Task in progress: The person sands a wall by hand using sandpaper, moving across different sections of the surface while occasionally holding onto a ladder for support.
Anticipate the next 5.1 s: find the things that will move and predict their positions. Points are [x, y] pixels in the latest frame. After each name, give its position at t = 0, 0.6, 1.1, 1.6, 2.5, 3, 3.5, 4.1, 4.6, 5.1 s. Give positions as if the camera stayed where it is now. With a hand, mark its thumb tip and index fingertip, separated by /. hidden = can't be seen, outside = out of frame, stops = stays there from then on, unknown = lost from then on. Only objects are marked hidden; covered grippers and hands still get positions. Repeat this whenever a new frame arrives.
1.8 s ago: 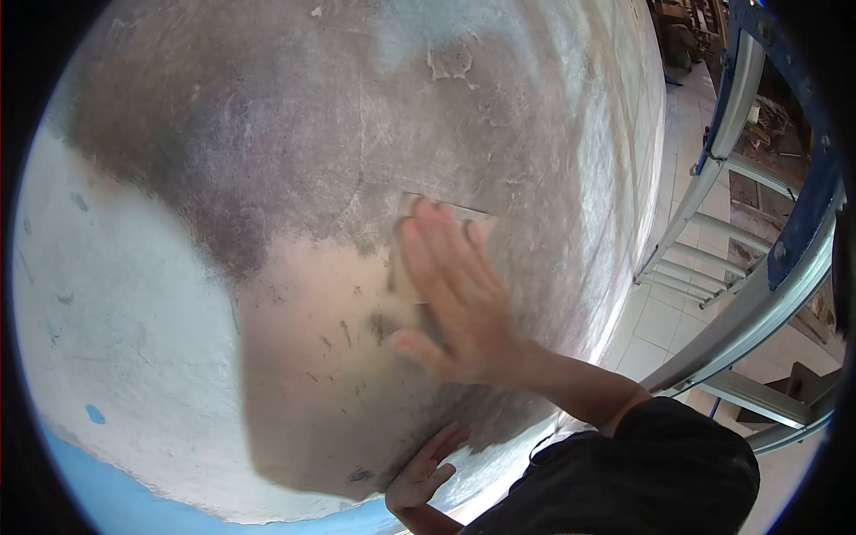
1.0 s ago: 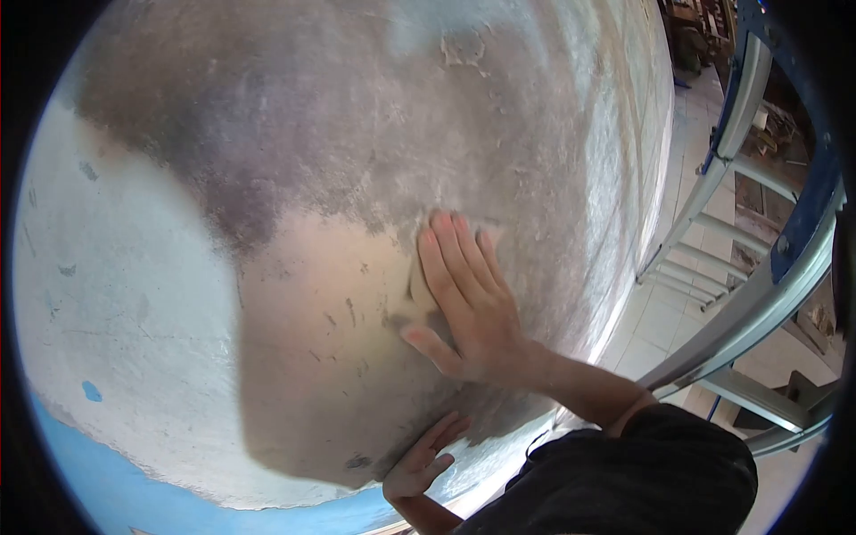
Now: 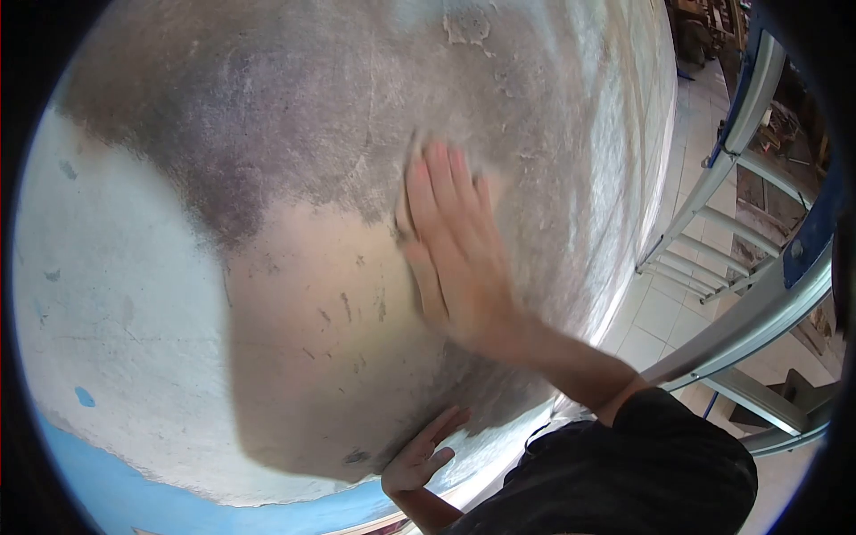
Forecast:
folded brown and tan sandpaper: [447, 198] [455, 272] [460, 245] [444, 200] [546, 364] [540, 360] [533, 356] [470, 406] [376, 443] [384, 443]
right hand: [410, 243]/[411, 169] [432, 313]/[425, 258] [428, 285]/[427, 221] [398, 273]/[420, 181] [549, 372]/[539, 354] [750, 319]/[825, 302] [725, 308]/[746, 280] [723, 306]/[740, 288] [719, 304]/[741, 277] [720, 302]/[741, 277]

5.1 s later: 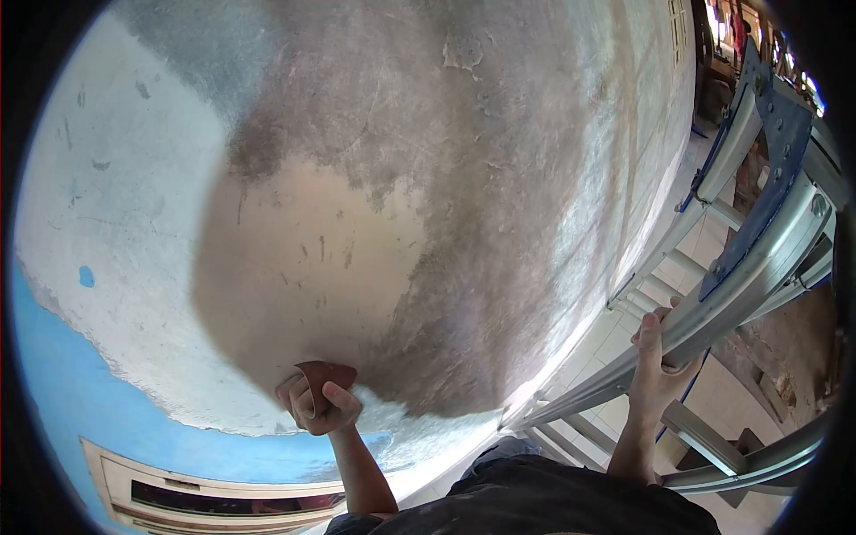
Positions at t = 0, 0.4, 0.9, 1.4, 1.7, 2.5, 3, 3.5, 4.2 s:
folded brown and tan sandpaper: [328, 381] [324, 383] [323, 383] [321, 383] [318, 388] [454, 366] [498, 297] [482, 146] [380, 195]
left hand: [326, 381]/[319, 382] [323, 384]/[319, 386] [323, 383]/[323, 399] [325, 384]/[324, 400] [319, 387]/[315, 397] [448, 377]/[438, 362] [335, 399]/[328, 394] stops
right hand: [646, 316]/[675, 300] [648, 316]/[673, 301] [650, 316]/[678, 300] [652, 314]/[678, 297] [651, 316]/[678, 295] [454, 383]/[455, 364] [502, 295]/[499, 285] [475, 141]/[491, 105] [354, 234]/[346, 182]

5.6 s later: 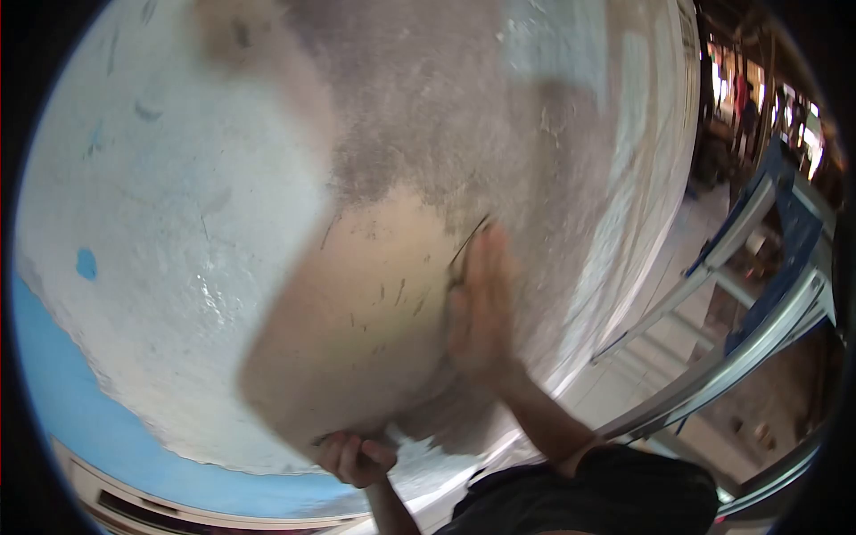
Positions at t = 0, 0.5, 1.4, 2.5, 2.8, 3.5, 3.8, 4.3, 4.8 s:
folded brown and tan sandpaper: [479, 261] [515, 224] [497, 232] [474, 297] [492, 229] [473, 301] [494, 242] [481, 273] [468, 304]
right hand: [460, 291]/[479, 237] [484, 247]/[515, 196] [451, 261]/[495, 200] [440, 320]/[468, 266] [450, 260]/[490, 196] [437, 329]/[468, 274] [449, 268]/[497, 209] [434, 307]/[478, 243] [428, 334]/[462, 274]

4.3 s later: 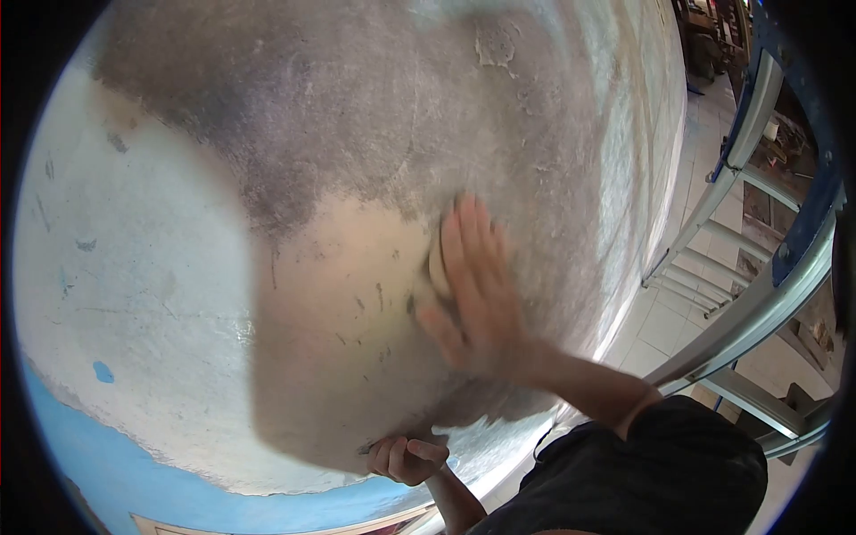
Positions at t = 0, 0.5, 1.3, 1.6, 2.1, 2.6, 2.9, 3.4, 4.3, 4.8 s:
folded brown and tan sandpaper: [463, 251] [463, 287] [473, 225] [468, 232] [467, 209] [457, 233] [466, 276] [470, 212] stops
right hand: [422, 302]/[448, 220] [429, 329]/[446, 256] [433, 266]/[467, 188] [425, 279]/[456, 193] [425, 249]/[456, 167] [420, 280]/[448, 191] [438, 312]/[448, 245] [451, 249]/[449, 192] [444, 249]/[448, 185] [421, 267]/[459, 175]

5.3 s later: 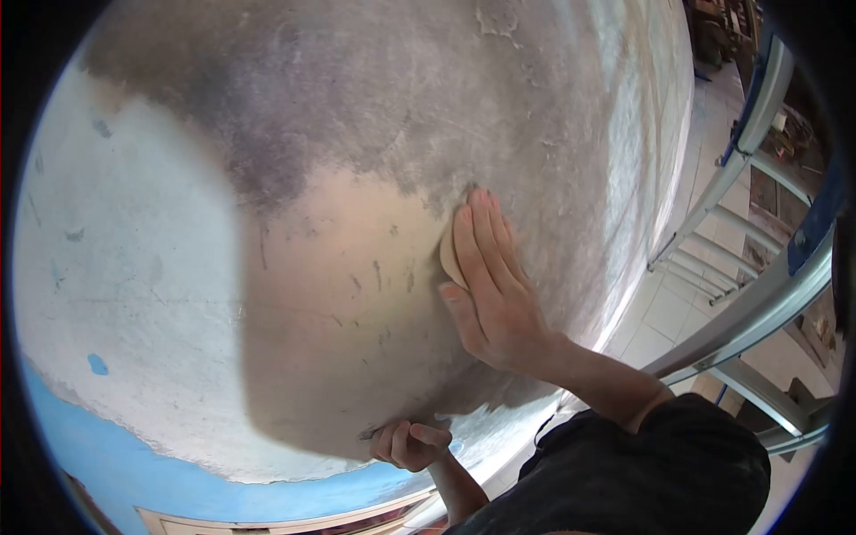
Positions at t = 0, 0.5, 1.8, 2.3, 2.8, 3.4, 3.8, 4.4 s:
folded brown and tan sandpaper: [473, 241] [476, 238] [476, 193] [479, 194] [497, 255] [495, 236] [492, 250] [484, 250]
right hand: [447, 285]/[460, 209] [449, 289]/[462, 223] [428, 268]/[464, 172] [427, 271]/[455, 175] [462, 311]/[487, 237] [452, 298]/[477, 221] [451, 311]/[472, 236] [442, 320]/[465, 241]

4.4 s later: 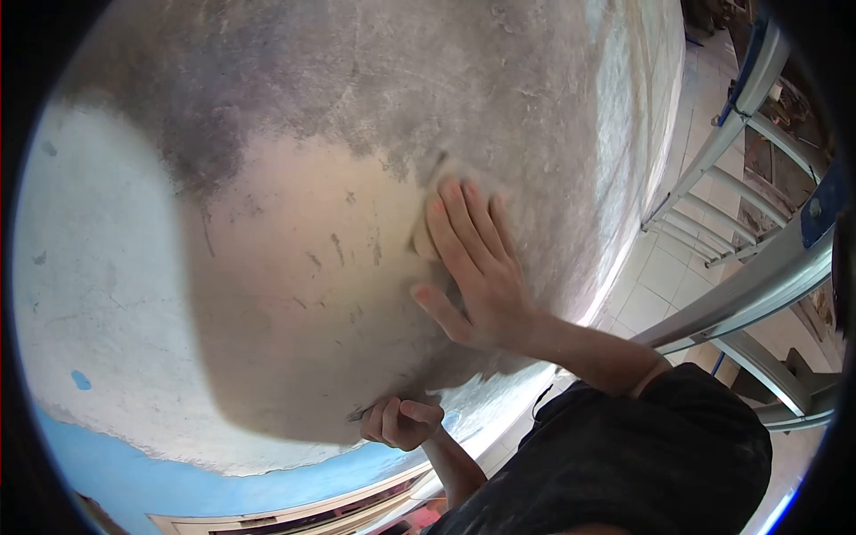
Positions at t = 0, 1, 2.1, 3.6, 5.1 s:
folded brown and tan sandpaper: [459, 214] [471, 237] [448, 191] [494, 262] [447, 365]
left hand: [402, 403]/[391, 402] [400, 403]/[391, 402] [402, 400]/[392, 400] [397, 397]/[391, 398] [455, 373]/[436, 367]
right hand: [418, 294]/[437, 205] [447, 284]/[446, 226] [404, 280]/[419, 184] [486, 294]/[475, 258] unknown

